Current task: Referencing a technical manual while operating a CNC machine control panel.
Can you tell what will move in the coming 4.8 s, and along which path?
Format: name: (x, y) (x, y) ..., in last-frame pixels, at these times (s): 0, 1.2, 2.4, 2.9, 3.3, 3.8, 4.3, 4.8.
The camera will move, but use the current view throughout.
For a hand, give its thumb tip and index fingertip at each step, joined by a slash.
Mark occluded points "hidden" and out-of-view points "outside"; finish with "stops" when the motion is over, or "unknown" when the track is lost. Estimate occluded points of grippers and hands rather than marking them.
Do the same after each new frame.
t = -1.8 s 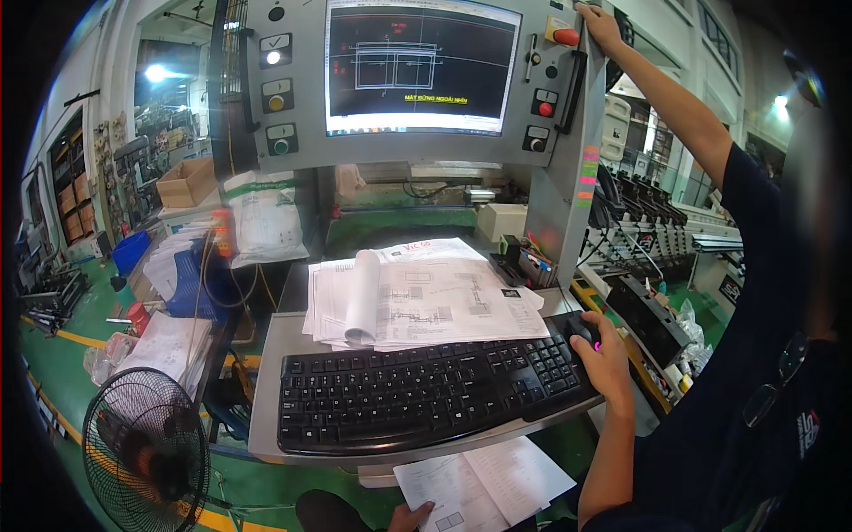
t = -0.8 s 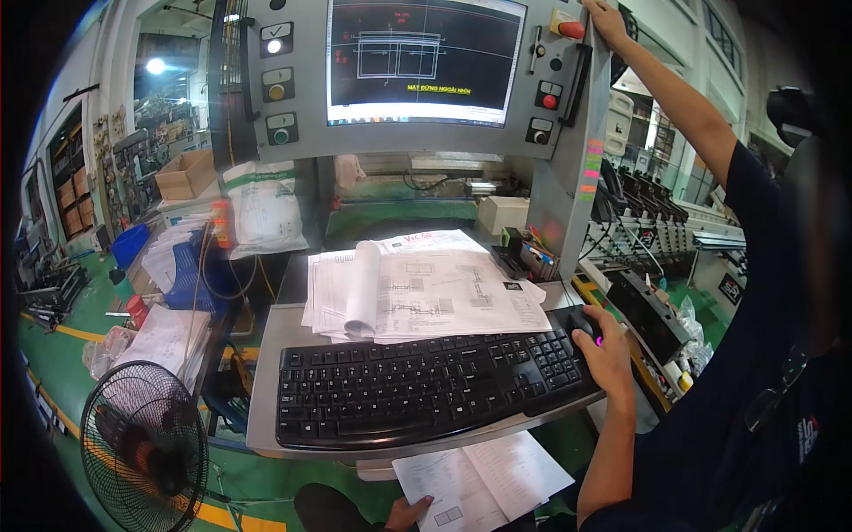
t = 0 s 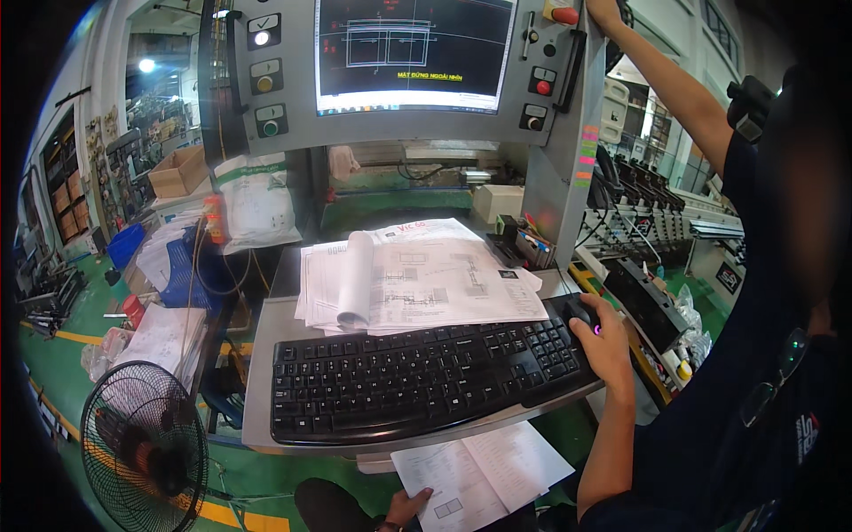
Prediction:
black computer mouse: (582, 314) (586, 313) (586, 316) (583, 313) (582, 314) (597, 297) (597, 308) (595, 305)
right hand: (577, 323)/(587, 299) (583, 324)/(591, 299) (582, 324)/(588, 300) (580, 324)/(588, 300) (577, 325)/(587, 304) (583, 302)/(593, 283) stops

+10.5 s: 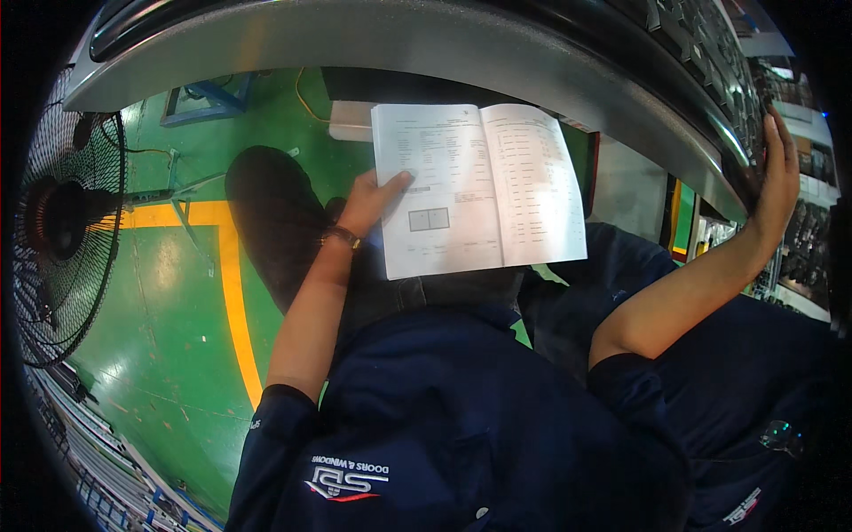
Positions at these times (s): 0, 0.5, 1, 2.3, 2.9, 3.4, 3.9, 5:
black computer mouse: (768, 126) (768, 127) (768, 127) (768, 129) (768, 128) (770, 129) (746, 113) (767, 126)
right hand: (768, 119)/(773, 111) (769, 120)/(773, 110) (771, 128)/(747, 112) (521, 169)/(492, 141) (447, 174)/(430, 151) (448, 174)/(431, 150) (724, 135)/(716, 122) (776, 135)/(771, 116)

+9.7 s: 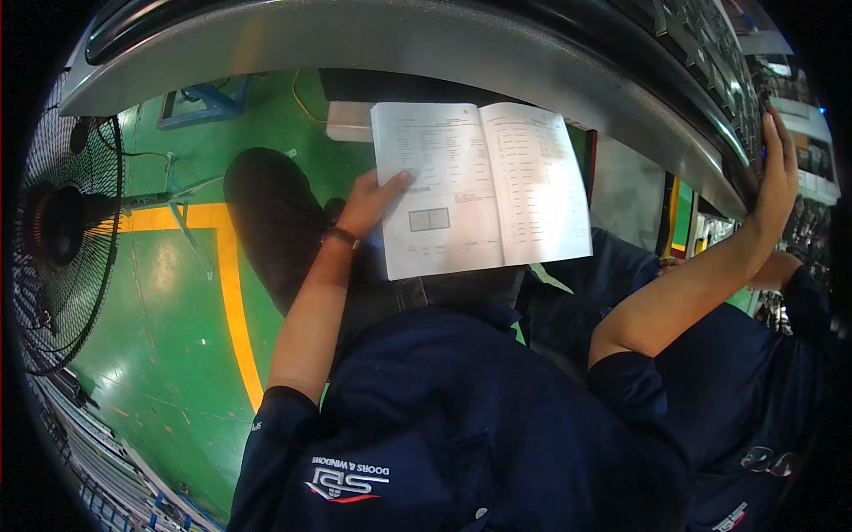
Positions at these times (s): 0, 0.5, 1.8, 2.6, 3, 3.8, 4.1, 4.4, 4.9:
open white technical manual: (487, 188) (484, 187) hidden (481, 197) (464, 200) (460, 200) (460, 200) (452, 206) (425, 209)
black computer mouse: (767, 124) (766, 123) (765, 124) hidden hidden hidden hidden hidden (763, 158)
right hand: (772, 130)/(768, 111) (772, 131)/(768, 113) (769, 118)/(772, 109) (743, 300)/(753, 282) (486, 219)/(488, 193) (499, 220)/(512, 184) stops

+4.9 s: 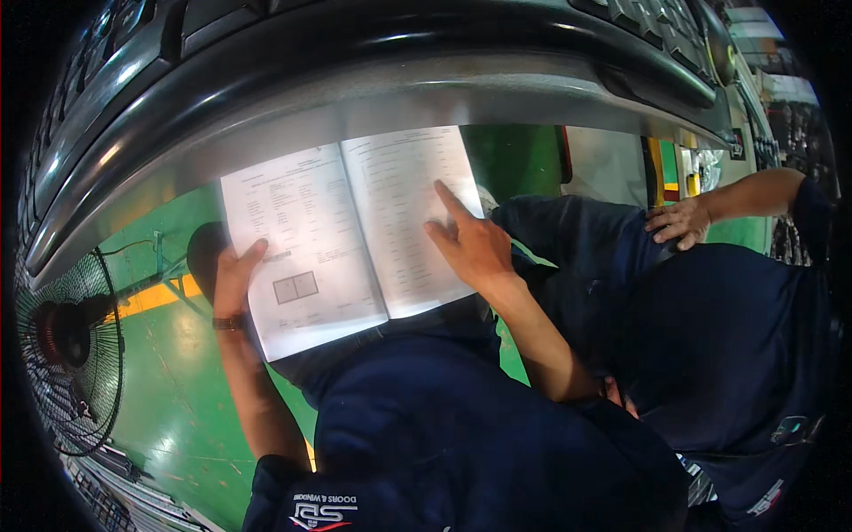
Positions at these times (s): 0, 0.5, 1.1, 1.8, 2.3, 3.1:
right hand: (432, 228)/(442, 186) (440, 219)/(451, 179) (445, 216)/(458, 178) (444, 216)/(455, 175) (445, 214)/(454, 179) (446, 222)/(429, 179)

